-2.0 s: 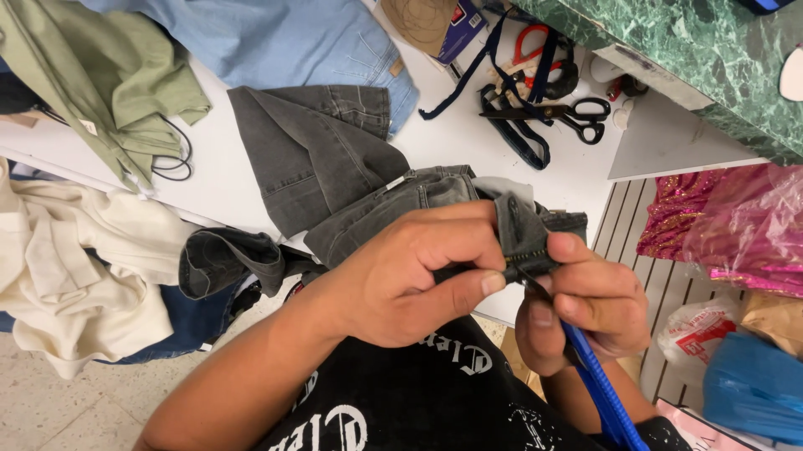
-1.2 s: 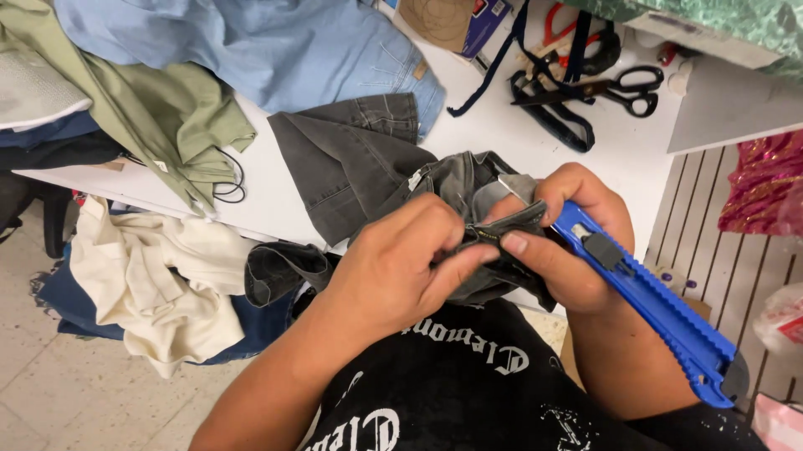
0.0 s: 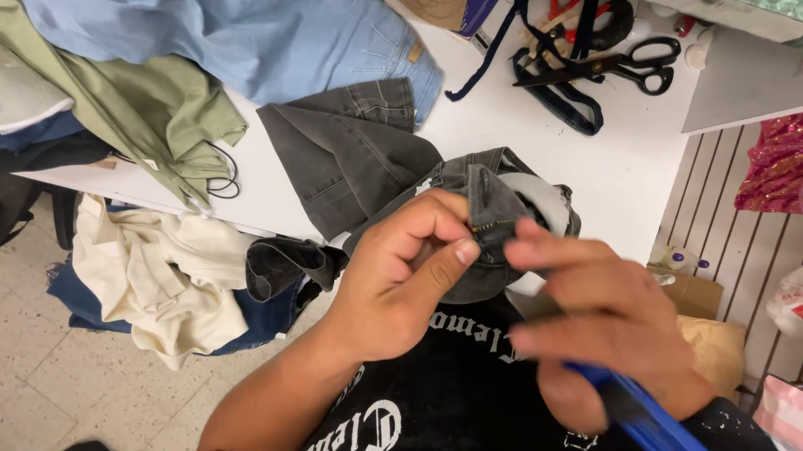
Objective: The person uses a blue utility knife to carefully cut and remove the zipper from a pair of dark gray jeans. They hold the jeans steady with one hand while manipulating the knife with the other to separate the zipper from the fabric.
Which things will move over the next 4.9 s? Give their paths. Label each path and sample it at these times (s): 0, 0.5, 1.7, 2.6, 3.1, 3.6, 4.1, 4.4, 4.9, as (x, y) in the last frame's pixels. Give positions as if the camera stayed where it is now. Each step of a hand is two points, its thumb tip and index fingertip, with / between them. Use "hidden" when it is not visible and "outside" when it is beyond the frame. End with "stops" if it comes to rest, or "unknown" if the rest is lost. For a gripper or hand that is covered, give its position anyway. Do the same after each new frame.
blue utility knife: (627, 401) (614, 368) (617, 366) (633, 395) (647, 413) (614, 412) (721, 380) (671, 286) (686, 245)
dark gray jeans: (401, 185) (405, 187) (418, 188) (417, 201) (415, 205) (415, 212) (426, 211) (417, 189) (411, 188)
left hand: (471, 242)/(464, 257) (501, 269)/(496, 266) (506, 285)/(507, 276) (507, 322)/(517, 310) (499, 333)/(510, 321) (501, 331)/(508, 320) (481, 296)/(480, 289) (521, 308)/(471, 247) (468, 234)/(475, 231)
right hand: (555, 369)/(514, 339) (556, 322)/(590, 307) (556, 305)/(585, 297) (569, 339)/(603, 336) (580, 351)/(600, 343) (551, 325)/(576, 329) (669, 308)/(678, 250) (510, 237)/(555, 217) (527, 222)/(575, 210)

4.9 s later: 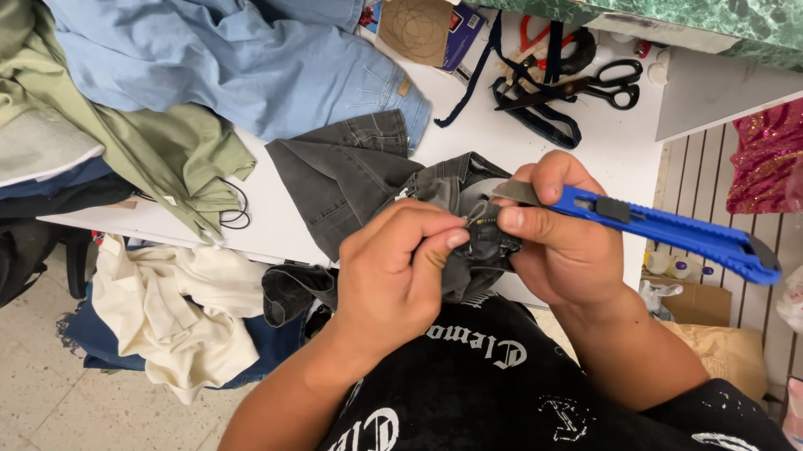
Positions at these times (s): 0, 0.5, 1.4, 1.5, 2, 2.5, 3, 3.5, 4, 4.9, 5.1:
blue utility knife: (642, 222) (632, 209) (593, 340) (592, 341) (592, 342) (588, 333) (622, 276) (599, 246) (630, 269) outside outside
dark gray jeans: (401, 194) (396, 193) (396, 199) (395, 199) (397, 194) (398, 193) (392, 195) (399, 214) (418, 209) (551, 199) (596, 207)
left hand: (453, 227)/(459, 226) (451, 247)/(451, 242) (480, 236)/(484, 244) (480, 237)/(483, 245) (485, 245)/(487, 248) (478, 246)/(482, 247) (449, 232)/(452, 230) (456, 263)/(460, 269) (500, 242)/(492, 243) (651, 241)/(639, 246) (687, 246)/(676, 252)
right hand: (506, 217)/(547, 203) (501, 230)/(540, 206) (542, 279)/(583, 268) (538, 282)/(577, 272) (541, 290)/(561, 278) (532, 271)/(559, 263) (499, 236)/(529, 194) (481, 208)/(522, 180) (513, 239)/(539, 226) outside (760, 287)/(709, 273)

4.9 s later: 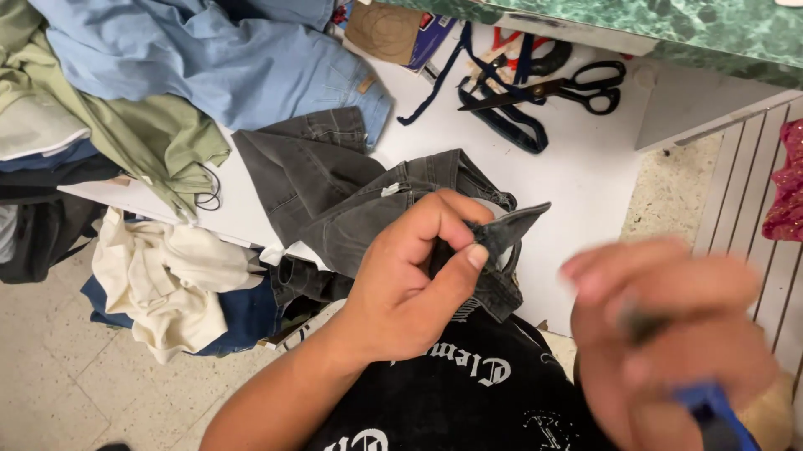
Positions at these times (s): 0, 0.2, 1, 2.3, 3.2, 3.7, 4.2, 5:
blue utility knife: (703, 401) (643, 375) (630, 401) (611, 375) (574, 286) (516, 327) (510, 356) (501, 316)
dark gray jeans: (379, 200) (411, 210) (438, 225) (417, 199) (396, 182) (375, 204) (362, 202) (339, 199)
left hand: (477, 250)/(466, 254) (503, 258)/(494, 263) (494, 289)/(487, 291) (449, 271)/(445, 264) (417, 236)/(417, 236) (406, 243)/(387, 271) (416, 230)/(392, 255) (416, 234)/(408, 246)
right hand: (643, 392)/(628, 381) (565, 307)/(531, 288) (550, 331)/(554, 326) (507, 285)/(520, 290) (464, 231)/(491, 195) (432, 245)/(463, 250) (460, 363)/(464, 283) (456, 257)/(472, 251)

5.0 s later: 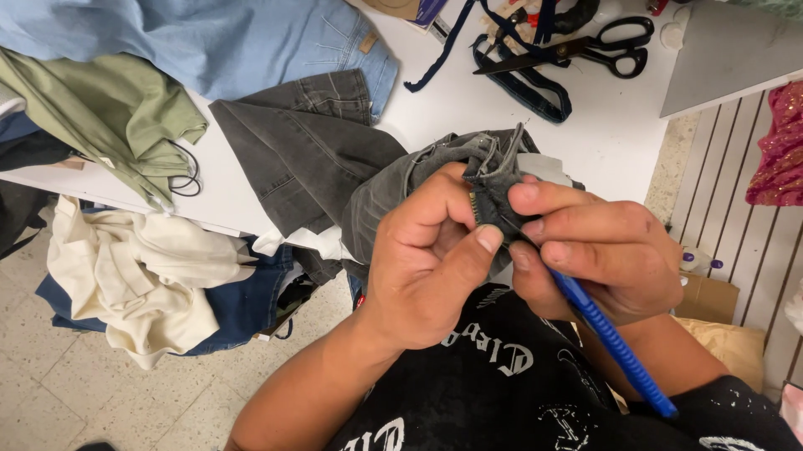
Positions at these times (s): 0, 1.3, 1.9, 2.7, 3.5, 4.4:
blue utility knife: (596, 323) (615, 322) (656, 328) (663, 260) (656, 286) (581, 330)
dark gray jeans: (383, 185) (386, 181) (389, 177) (410, 170) (387, 175) (382, 183)
left hand: (493, 230)/(479, 244) (515, 240)/(501, 251) (507, 245)/(491, 251) (475, 235)/(477, 234) (489, 197)/(491, 186) (486, 247)/(481, 252)
right hand: (523, 251)/(557, 246) (548, 262)/(576, 251) (599, 269)/(620, 254) (631, 175)/(627, 144) (509, 196)/(549, 193) (527, 253)/(565, 242)

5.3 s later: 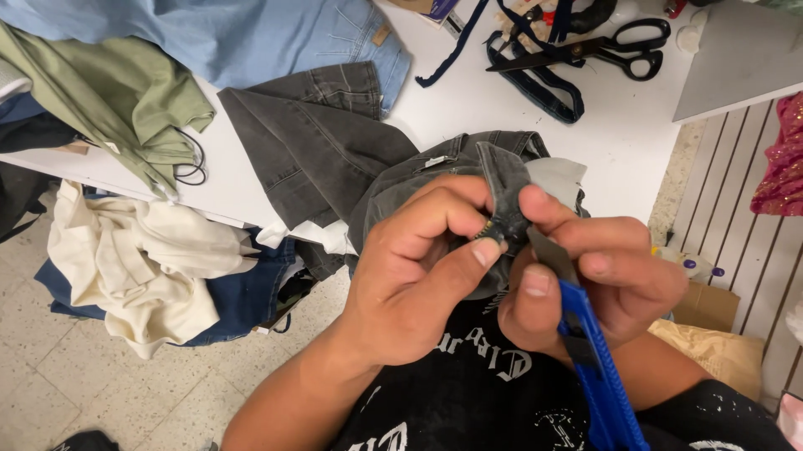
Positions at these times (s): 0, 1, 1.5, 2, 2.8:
blue utility knife: (587, 345) (604, 353) (648, 367) (674, 307) (593, 320)
left hand: (487, 242)/(480, 247) (502, 275)/(497, 276) (491, 275)/(496, 273) (461, 246)/(445, 248) (450, 295)/(438, 218)
right hand: (542, 275)/(601, 270) (564, 302)/(596, 290) (619, 329)/(636, 301) (515, 221)/(568, 219) (458, 278)/(483, 246)

